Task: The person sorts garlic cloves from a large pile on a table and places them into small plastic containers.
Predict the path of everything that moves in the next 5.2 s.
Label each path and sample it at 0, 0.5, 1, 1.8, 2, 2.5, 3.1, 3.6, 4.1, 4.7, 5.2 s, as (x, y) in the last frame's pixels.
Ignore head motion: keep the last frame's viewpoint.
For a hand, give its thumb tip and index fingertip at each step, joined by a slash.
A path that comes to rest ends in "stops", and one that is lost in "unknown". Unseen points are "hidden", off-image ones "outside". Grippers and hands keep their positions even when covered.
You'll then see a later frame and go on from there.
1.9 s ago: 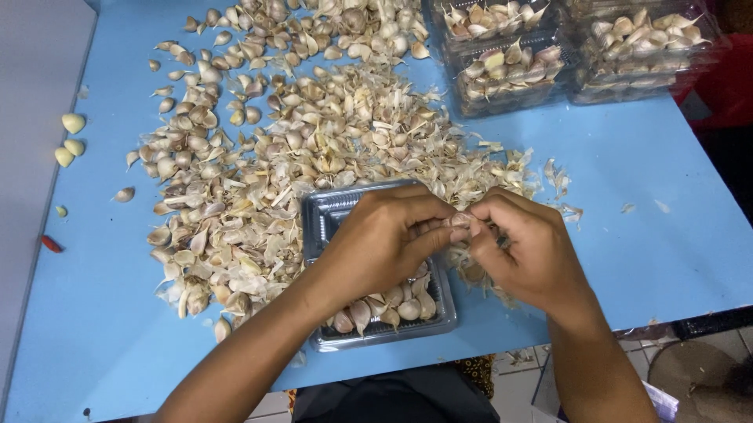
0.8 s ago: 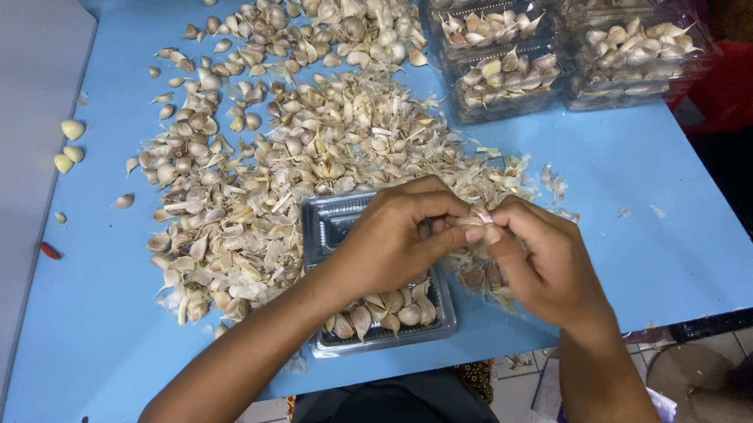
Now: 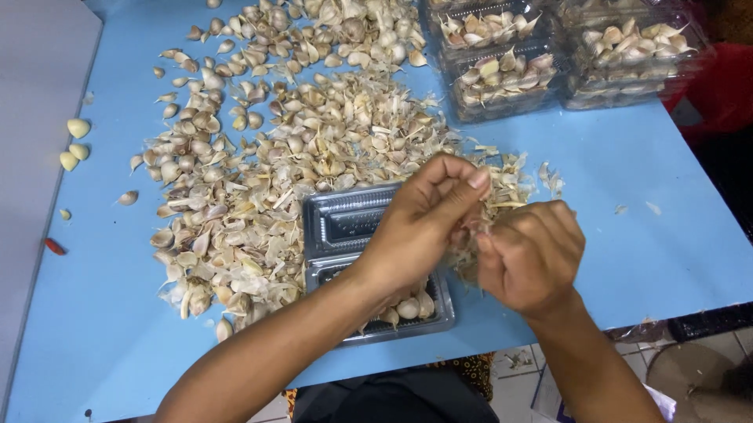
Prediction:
pinkish garlic clove: (476, 175) (468, 170) (489, 204) hidden hidden hidden hidden hidden hidden hidden hidden
left hand: (480, 176)/(488, 186) (475, 181)/(468, 180) (494, 217)/(493, 207) (404, 287)/(404, 283) (401, 306)/(409, 265) (377, 345)/(372, 270) (335, 366)/(324, 294) (310, 294)/(292, 241) (327, 299)/(296, 247) (326, 299)/(287, 244) (332, 297)/(293, 242)
right hand: (479, 233)/(487, 241) (499, 224)/(503, 215) (515, 213)/(506, 228) (505, 237)/(506, 216) (496, 260)/(500, 238) (418, 311)/(414, 275) (404, 319)/(393, 285) (418, 261)/(435, 224) (416, 262)/(430, 222) (425, 254)/(436, 217) (416, 259)/(431, 216)

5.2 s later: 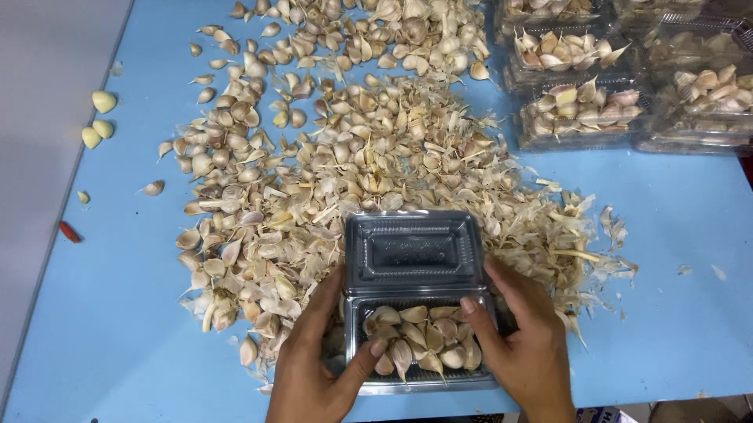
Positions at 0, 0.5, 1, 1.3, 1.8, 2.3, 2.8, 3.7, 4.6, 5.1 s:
clear plastic clamshell container filled with garlic: (418, 301) (417, 301) (419, 298) (419, 299) (421, 302) (425, 319) (424, 318) (432, 310) (425, 314) (420, 304)
left hand: (380, 340)/(339, 269) (379, 343)/(341, 270) (375, 336)/(340, 269) (374, 335)/(337, 270) (364, 324)/(338, 265) (358, 302)/(361, 287) (357, 296)/(359, 283) (362, 321)/(370, 279) (366, 292)/(380, 270) (362, 293)/(374, 269)
right hand: (471, 304)/(491, 257) (468, 311)/(484, 268) (470, 314)/(487, 266) (470, 314)/(487, 266) (496, 311)/(518, 270) (505, 304)/(505, 284) (514, 288)/(507, 284) (520, 279)/(516, 276) (453, 309)/(435, 279) (593, 286)/(601, 247)

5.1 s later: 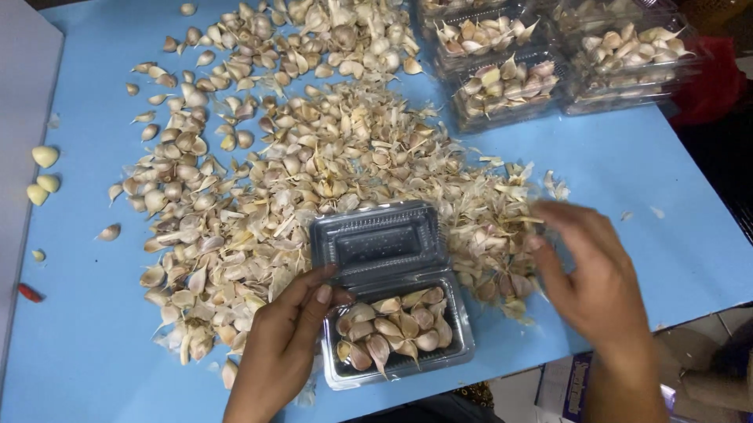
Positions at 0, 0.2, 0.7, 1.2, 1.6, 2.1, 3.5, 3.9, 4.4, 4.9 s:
left hand: (325, 292)/(337, 268) (327, 294)/(338, 266) (331, 297)/(336, 266) (331, 300)/(337, 268) (333, 305)/(332, 269) (340, 309)/(332, 267) (329, 307)/(335, 270) (331, 309)/(328, 261) (327, 308)/(325, 261) (322, 307)/(319, 259)
right hand: (533, 244)/(534, 208) (549, 216)/(567, 167) (467, 196)/(453, 165) (477, 173)/(465, 146) (567, 200)/(552, 165) (510, 190)/(504, 157) (409, 302)/(405, 284) (417, 294)/(402, 267) (519, 271)/(506, 235) (456, 298)/(453, 294)

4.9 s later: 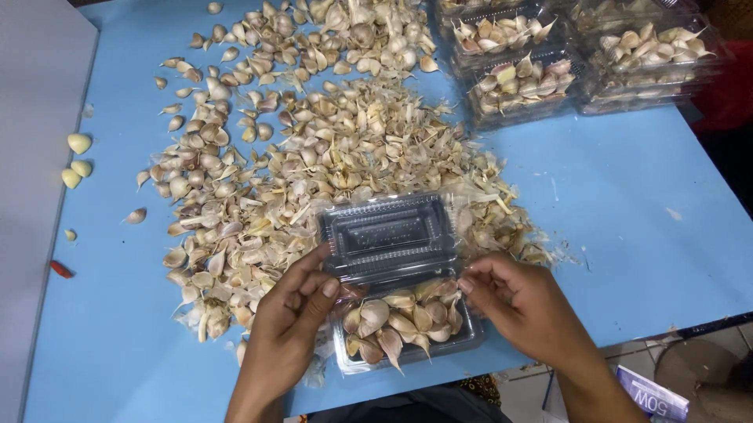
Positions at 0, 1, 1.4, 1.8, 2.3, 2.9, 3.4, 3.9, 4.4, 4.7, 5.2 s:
clear plastic clamshell container filled with garlic: (398, 283) (530, 56) (517, 63) stops
plump cream garlic clove: hidden hidden hidden hidden hidden hidden hidden hidden (298, 157) (312, 153) (337, 138)
left hand: (334, 289)/(332, 244) (465, 8)/(467, 1) (469, 42)/(450, 7) (517, 36)/(478, 16) (511, 32)/outside (277, 196)/(270, 140) (246, 206)/(238, 162) (251, 212)/(247, 186) (246, 220)/(250, 199) (248, 218)/(251, 195) (250, 220)/(257, 200)
right hand: (464, 287)/(462, 284) (592, 14)/(602, 25) (569, 27)/(581, 48) (547, 25)/outside (541, 31)/(546, 3) (459, 112)/(454, 77) (461, 127)/(453, 77) (357, 170)/(337, 151) (304, 159)/(293, 153) (323, 157)/(307, 153) (349, 153)/(336, 131)

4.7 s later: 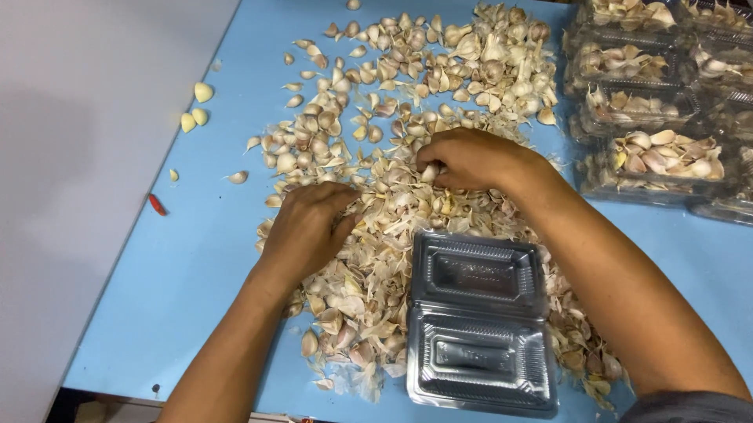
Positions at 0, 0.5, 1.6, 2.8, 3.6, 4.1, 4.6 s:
plump cream garlic clove: (429, 173) (474, 170) hidden (452, 352) stops
left hand: (354, 217)/(363, 196) (365, 222)/(377, 205) (465, 349)/(457, 352) (375, 213)/(368, 215) (397, 233)/(387, 213) (401, 240)/(392, 219) (403, 247)/(398, 226)
right hand: (441, 181)/(422, 171) (484, 189)/(472, 162) (492, 356)/(493, 361) (497, 355)/(515, 370) (553, 329)/(552, 322) (542, 304)/(521, 281) (447, 94)/(439, 71)

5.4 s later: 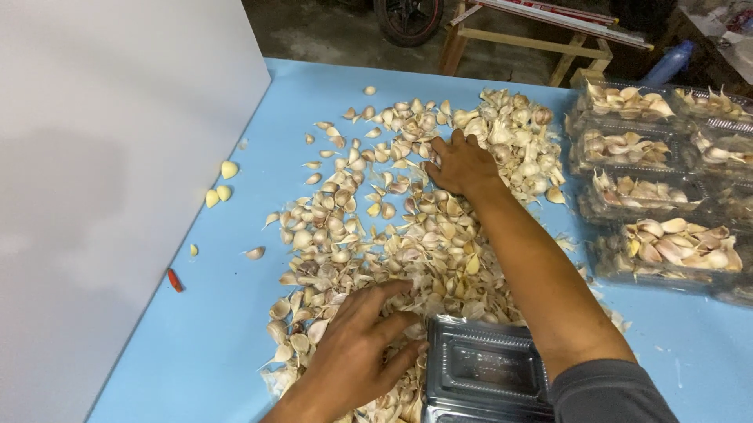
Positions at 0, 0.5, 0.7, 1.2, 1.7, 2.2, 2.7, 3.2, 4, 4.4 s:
small handful of garlic cloves: hidden hidden (437, 156) (485, 160) (510, 389) outside stops
left hand: (425, 345)/(416, 324) (424, 348)/(420, 322) (425, 350)/(420, 323) (421, 351)/(422, 325) (452, 390)/(457, 364) outside/(477, 421) outside/(479, 422) (465, 418)/(469, 407) (461, 419)/(467, 411) (459, 422)/(468, 412)
right hand: (425, 164)/(436, 146) (433, 163)/(433, 156) (435, 164)/(430, 153) (469, 158)/(466, 154) (509, 401)/(482, 396) outside outside (489, 259)/(470, 251) (458, 254)/(450, 235) (456, 246)/(448, 239)

